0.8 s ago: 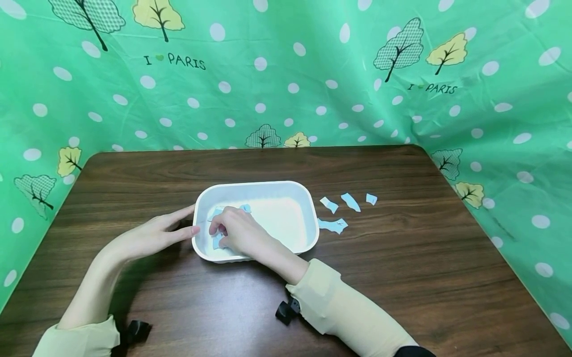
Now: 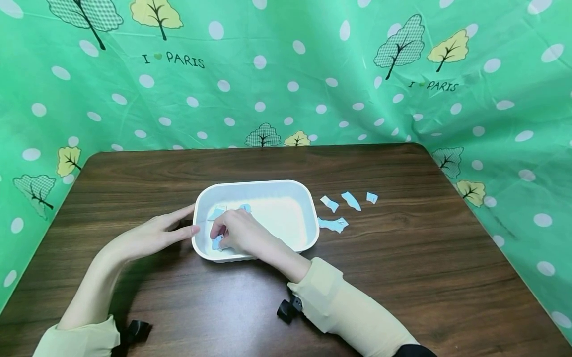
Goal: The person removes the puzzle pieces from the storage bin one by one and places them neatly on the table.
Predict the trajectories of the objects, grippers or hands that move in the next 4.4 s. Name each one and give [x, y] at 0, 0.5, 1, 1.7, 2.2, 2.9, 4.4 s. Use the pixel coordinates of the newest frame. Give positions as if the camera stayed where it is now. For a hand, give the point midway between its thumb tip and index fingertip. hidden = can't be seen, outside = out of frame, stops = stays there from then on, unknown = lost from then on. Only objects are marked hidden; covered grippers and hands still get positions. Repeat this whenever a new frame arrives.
light blue puzzle piece: [217, 242] [220, 235] [232, 223] [257, 208] [274, 202] [299, 195] [339, 201]
right hand: [224, 244] [228, 233] [240, 224] [263, 209] [282, 202] [308, 196] [350, 202]

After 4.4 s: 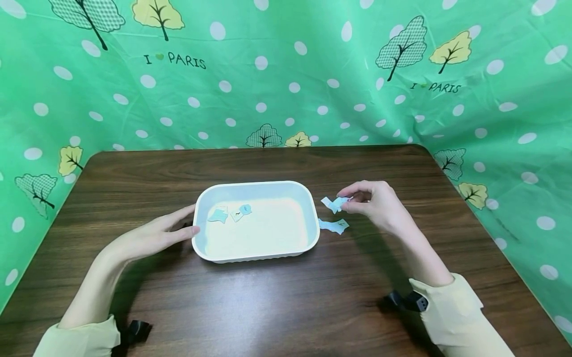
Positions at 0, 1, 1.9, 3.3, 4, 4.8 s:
light blue puzzle piece: [341, 202] [357, 210] [360, 222] stops
right hand: [351, 203] [367, 210] [368, 222] [369, 219] [364, 209] [345, 199]

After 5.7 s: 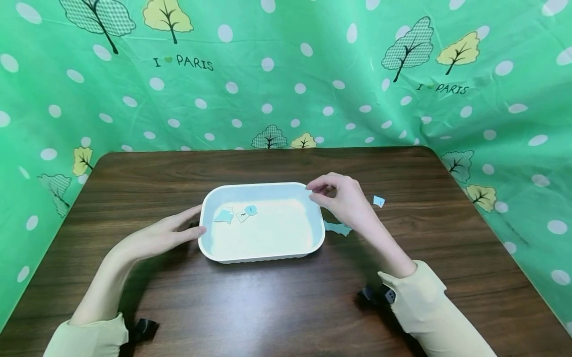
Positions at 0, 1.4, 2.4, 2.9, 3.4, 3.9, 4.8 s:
right hand: [319, 193] [273, 196] [261, 206] [260, 205] [259, 208] [259, 211] [259, 214]

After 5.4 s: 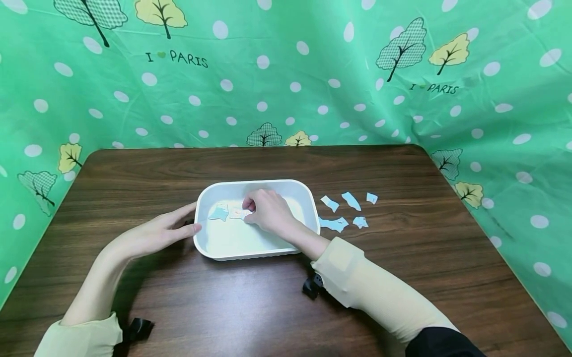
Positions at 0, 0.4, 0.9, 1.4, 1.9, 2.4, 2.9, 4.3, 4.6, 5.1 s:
white and blue puzzle piece with dark mark: [240, 212] [241, 212] [241, 214] [241, 213] [248, 210] [257, 203] [276, 199] [351, 196] [359, 195] [373, 196]
right hand: [253, 215] [254, 215] [253, 217] [254, 215] [261, 209] [271, 202] [290, 198] [367, 196] [375, 196] [388, 196]

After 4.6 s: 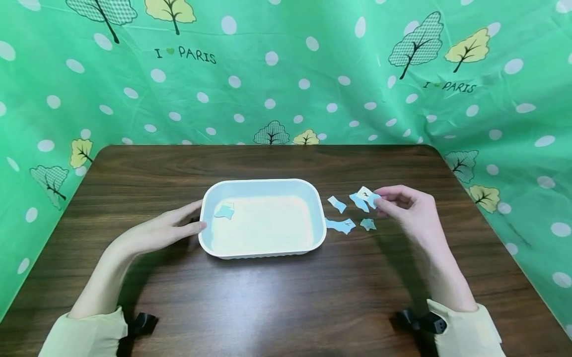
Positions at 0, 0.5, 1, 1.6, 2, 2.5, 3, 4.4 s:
white and blue puzzle piece with dark mark: [368, 196] [382, 197] [391, 194] [394, 202] [392, 207] [390, 214] stops
right hand: [385, 198] [398, 198] [406, 195] [410, 202] [409, 210] [407, 215] [404, 214] [398, 190]

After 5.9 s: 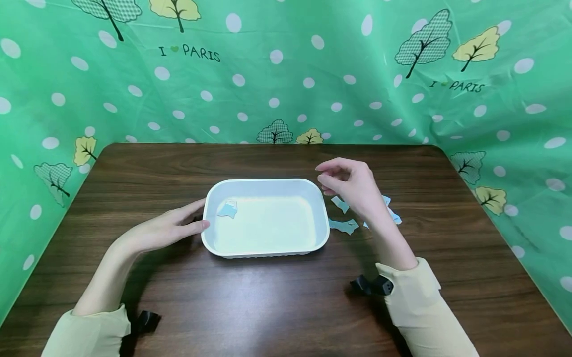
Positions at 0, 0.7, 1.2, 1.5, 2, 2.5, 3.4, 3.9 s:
right hand: [326, 174] [295, 184] [281, 187] [273, 188] [259, 194] [250, 197] [237, 201] [240, 213]

